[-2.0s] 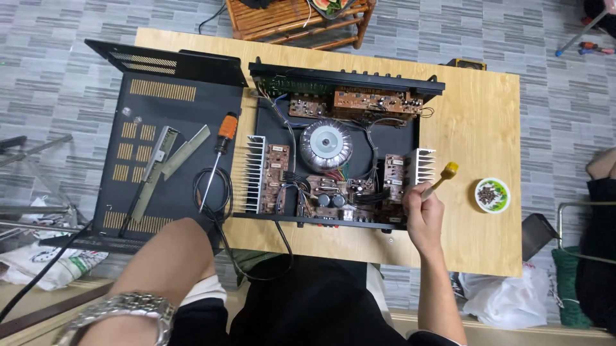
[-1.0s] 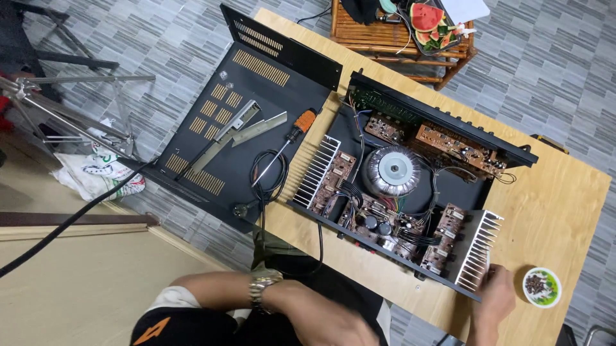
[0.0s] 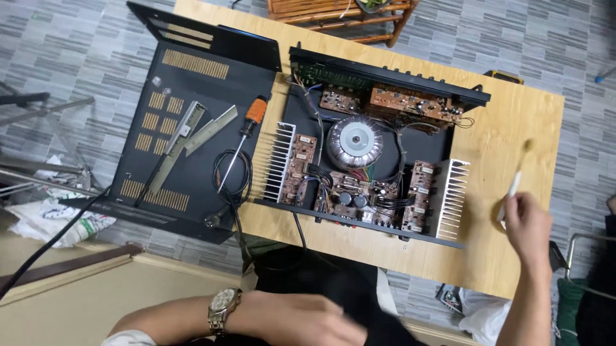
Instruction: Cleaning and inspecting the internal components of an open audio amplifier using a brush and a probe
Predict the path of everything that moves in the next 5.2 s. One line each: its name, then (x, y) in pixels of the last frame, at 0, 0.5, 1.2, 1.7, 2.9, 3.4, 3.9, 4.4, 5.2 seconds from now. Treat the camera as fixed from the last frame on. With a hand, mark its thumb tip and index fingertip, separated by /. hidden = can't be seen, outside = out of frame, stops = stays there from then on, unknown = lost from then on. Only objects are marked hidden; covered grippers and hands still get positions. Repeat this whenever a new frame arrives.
white-handled toothbrush with yellow head: (514, 184) (444, 119) (374, 77) (452, 89) (405, 90) (428, 95) (331, 162) (312, 149) (310, 158)
left hand: outside/(332, 344) (337, 324)/(329, 317) (318, 308)/(311, 304) (324, 315)/(326, 313) (330, 341)/(318, 334) (301, 282)/(302, 276) (294, 192)/(285, 174) (283, 169)/(273, 142) (284, 169)/(272, 141)
right hand: (504, 198)/(503, 205) (466, 134)/(463, 139) (394, 82)/(409, 91) (464, 100)/(465, 108) (422, 102)/(429, 105) (441, 115)/(446, 114) (359, 174)/(357, 167) (344, 162)/(325, 146) (340, 164)/(319, 151)

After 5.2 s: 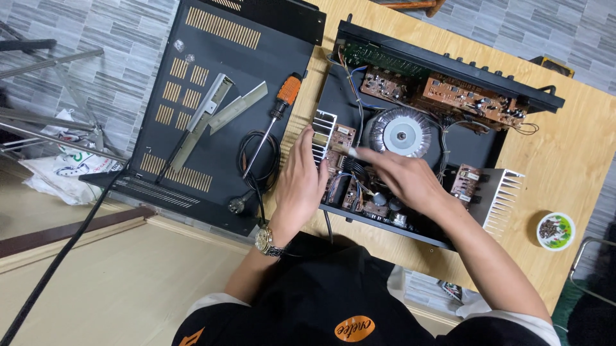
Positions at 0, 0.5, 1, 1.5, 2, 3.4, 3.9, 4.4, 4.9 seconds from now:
white-handled toothbrush with yellow head: (350, 152) (354, 146) (360, 138) (360, 139) (341, 134) (350, 135) (319, 123) (331, 125) (327, 129)
right hand: (383, 162)/(361, 145) (379, 163)/(362, 145) (383, 159)/(377, 144) (385, 152)/(383, 151) (359, 141)/(362, 145) (347, 133)/(334, 134) (320, 135)/(325, 135) (328, 132)/(329, 124) (327, 135)/(329, 128)

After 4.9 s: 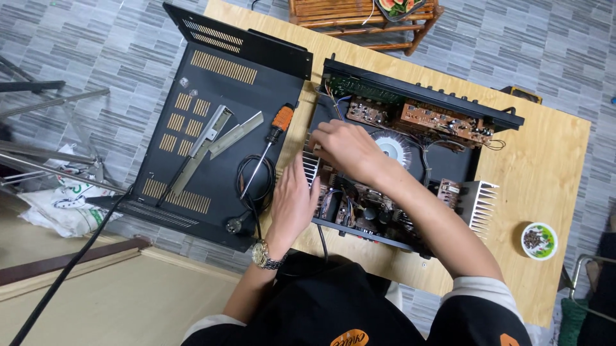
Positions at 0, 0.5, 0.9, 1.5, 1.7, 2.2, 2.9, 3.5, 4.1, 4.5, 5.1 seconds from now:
white-handled toothbrush with yellow head: (317, 147) hidden hidden hidden hidden hidden (309, 146) (327, 143) (321, 176) (298, 193) (297, 195)
left hand: (318, 181)/(302, 153) (318, 180)/(300, 154) (318, 181)/(301, 155) (318, 180)/(301, 155) (319, 180)/(301, 157) (317, 179)/(300, 156) (317, 179)/(299, 155) (318, 179)/(300, 156) (289, 193)/(284, 176) (290, 199)/(294, 184) (290, 197)/(297, 190)
right hand: (317, 153)/(318, 146) (308, 140)/(308, 141) (309, 148)/(312, 149) (309, 149)/(303, 149) (318, 146)/(313, 148) (302, 157)/(318, 144) (310, 148)/(317, 146) (329, 133)/(345, 135) (322, 174)/(350, 173) (295, 195)/(326, 193) (290, 204)/(287, 192)

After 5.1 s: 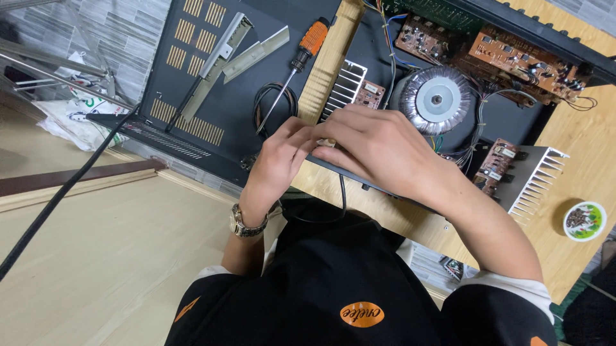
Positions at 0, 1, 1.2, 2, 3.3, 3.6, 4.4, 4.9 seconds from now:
left hand: (314, 141)/(322, 133) (310, 151)/(314, 138) (323, 155)/(320, 148) (331, 154)/(322, 146) (333, 146)/(325, 142) (330, 144)/(335, 120) (326, 143)/(334, 129) (325, 145)/(333, 130)
right hand: (316, 153)/(313, 137) (314, 149)/(325, 146) (315, 148)/(326, 145) (324, 149)/(333, 150) (333, 146)/(344, 153) (338, 145)/(343, 152) (327, 143)/(340, 142) (327, 146)/(345, 145)

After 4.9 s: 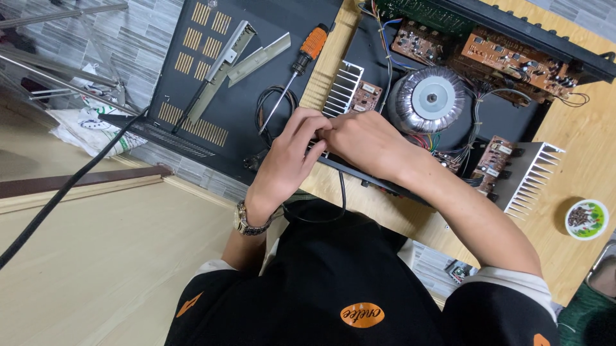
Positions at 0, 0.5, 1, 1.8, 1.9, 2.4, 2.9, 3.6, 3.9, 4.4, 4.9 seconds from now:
left hand: (325, 139)/(333, 124) (313, 136)/(318, 117) (316, 135)/(324, 133) (319, 139)/(308, 131) (317, 136)/(306, 129) (308, 132)/(306, 130) (310, 130)/(310, 132) (317, 137)/(317, 120) (318, 135)/(318, 114) (317, 136)/(323, 119) (326, 128)/(326, 105)
right hand: (328, 144)/(345, 143) (322, 141)/(337, 146) (311, 137)/(322, 143) (308, 141)/(308, 129) (306, 139)/(304, 127) (301, 140)/(300, 128) (307, 134)/(315, 138) (315, 139)/(329, 143) (317, 136)/(333, 145) (317, 137)/(329, 142) (319, 133)/(336, 138)

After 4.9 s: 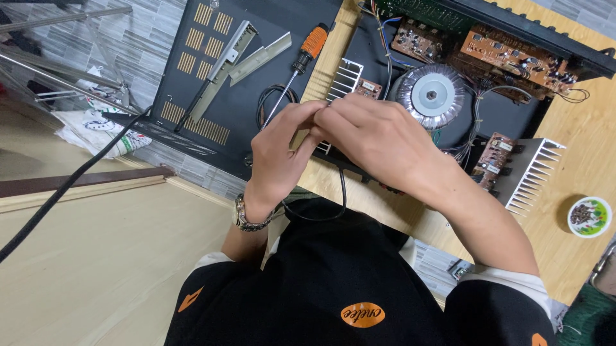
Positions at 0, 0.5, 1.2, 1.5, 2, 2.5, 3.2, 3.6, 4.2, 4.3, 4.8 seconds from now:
white-handled toothbrush with yellow head: hidden (360, 106) (359, 140) (347, 140) (353, 142) (349, 143) (358, 150) (352, 147) (347, 142) stops
left hand: (325, 123)/(324, 100) (326, 116)/(330, 107) (391, 187)/(389, 145) (389, 186)/(384, 141) (392, 186)/(387, 141) (389, 184)/(380, 136) (398, 196)/(392, 146) (392, 193)/(382, 143) (392, 190)/(379, 137) stops
right hand: (317, 127)/(334, 133) (386, 92)/(380, 91) (406, 143)/(395, 139) (386, 158)/(382, 149) (389, 164)/(384, 152) (387, 159)/(380, 147) (394, 170)/(389, 158) (388, 170)/(383, 162) (383, 164)/(377, 157) (387, 165)/(381, 158) (385, 164)/(382, 159)

